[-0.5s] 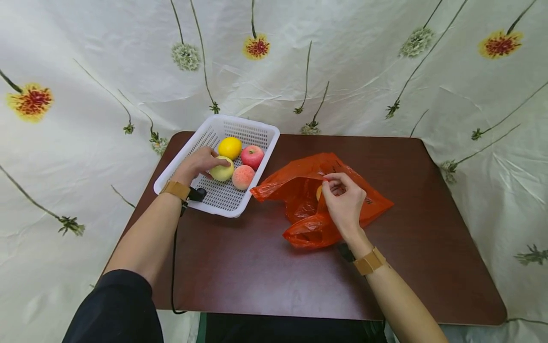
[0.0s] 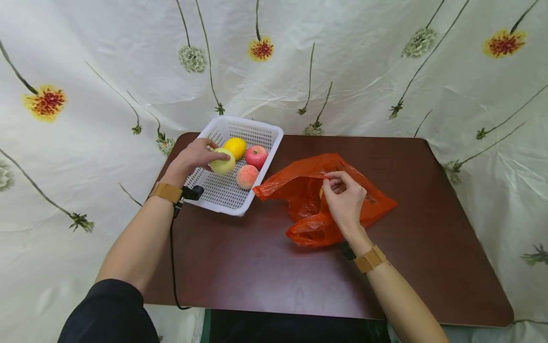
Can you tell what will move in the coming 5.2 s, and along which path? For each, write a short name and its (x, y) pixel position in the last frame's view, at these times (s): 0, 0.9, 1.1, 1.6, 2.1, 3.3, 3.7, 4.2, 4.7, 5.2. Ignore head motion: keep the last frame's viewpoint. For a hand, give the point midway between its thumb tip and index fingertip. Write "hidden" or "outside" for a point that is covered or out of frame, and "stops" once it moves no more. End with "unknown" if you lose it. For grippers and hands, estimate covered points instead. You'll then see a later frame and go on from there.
pale yellow-green pear: (223, 161) (226, 162) (229, 167) (243, 190) (261, 214) (289, 223) (300, 218) (312, 213) (313, 211) (318, 211)
left hand: (213, 154) (216, 154) (219, 160) (234, 184) (251, 207) (281, 218) (293, 214) (305, 210) (308, 208) (313, 209)

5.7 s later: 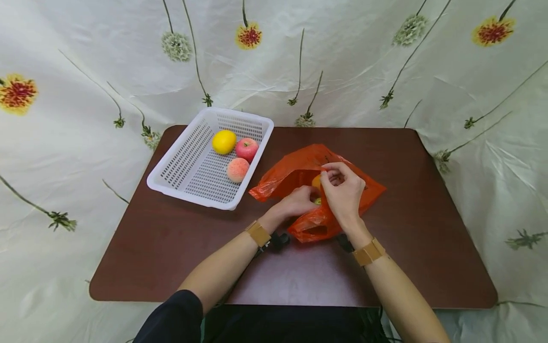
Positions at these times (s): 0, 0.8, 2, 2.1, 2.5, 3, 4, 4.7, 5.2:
pale yellow-green pear: (318, 201) hidden hidden hidden (321, 214) stops
left hand: (314, 204) (318, 205) (300, 207) (297, 208) (286, 210) (267, 214) (229, 211) (238, 200) (244, 197)
right hand: (313, 169) (313, 167) (306, 173) (305, 174) (307, 179) (314, 198) (316, 219) (309, 227) (303, 234)

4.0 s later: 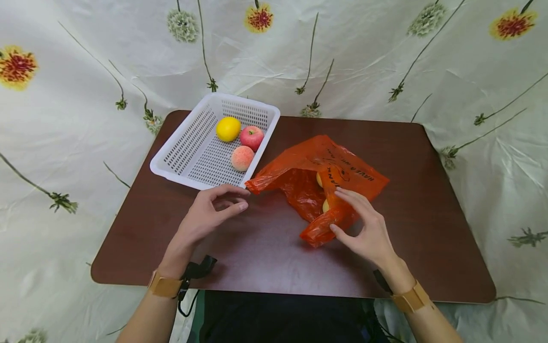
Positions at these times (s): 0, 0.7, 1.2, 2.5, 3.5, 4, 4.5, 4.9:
red plastic bag: (316, 186) (316, 186) (316, 186) (316, 183) (316, 195) stops
left hand: (235, 200) (243, 189) (249, 187) (242, 196) (238, 201) (237, 201) (237, 196) (238, 188)
right hand: (323, 211) (315, 219) (308, 226) (341, 203) (373, 183) (376, 178) (378, 169) (382, 162)

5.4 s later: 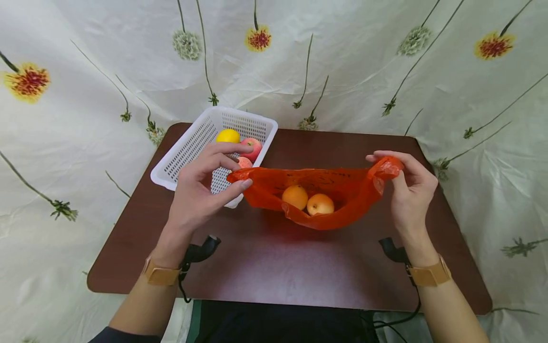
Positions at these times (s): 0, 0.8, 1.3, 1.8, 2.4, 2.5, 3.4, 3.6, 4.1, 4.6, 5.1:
pale yellow-green pear: (320, 206) (320, 213) (320, 213) (316, 213) (316, 212) (315, 212) (309, 212) (308, 212) (308, 213) hidden hidden
left hand: (234, 179) (239, 158) (241, 154) (254, 160) (276, 166) (278, 167) (300, 192) (302, 194) (307, 194) (307, 190) (304, 187)
right hand: (372, 157) (371, 143) (364, 142) (353, 141) (342, 141) (340, 141) (317, 147) (313, 148) (307, 152) (310, 156) (316, 172)

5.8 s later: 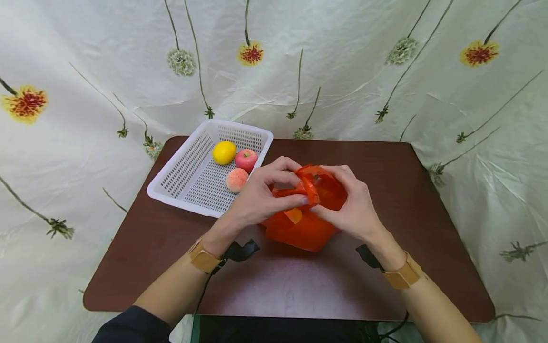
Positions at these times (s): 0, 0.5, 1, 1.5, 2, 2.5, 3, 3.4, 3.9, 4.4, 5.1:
left hand: (296, 195) (297, 194) (298, 194) (299, 193) (297, 183) (294, 176) (290, 175) (289, 177) (293, 187) (298, 192) (297, 185)
right hand: (301, 189) (296, 193) (295, 199) (299, 201) (295, 198) (302, 199) (307, 193) (307, 190) (303, 189) (298, 190) (306, 192)

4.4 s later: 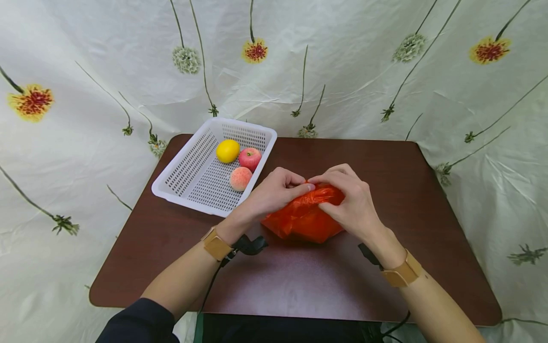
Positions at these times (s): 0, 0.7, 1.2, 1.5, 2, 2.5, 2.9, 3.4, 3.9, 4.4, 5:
left hand: (302, 192) (301, 185) (304, 194) (302, 191) (305, 193) (305, 191) (296, 187) (286, 187) (280, 181) (276, 180) (275, 181)
right hand: (303, 189) (310, 192) (311, 193) (311, 192) (329, 192) (319, 197) (324, 196) (326, 197) (330, 201) (337, 206) (338, 198)

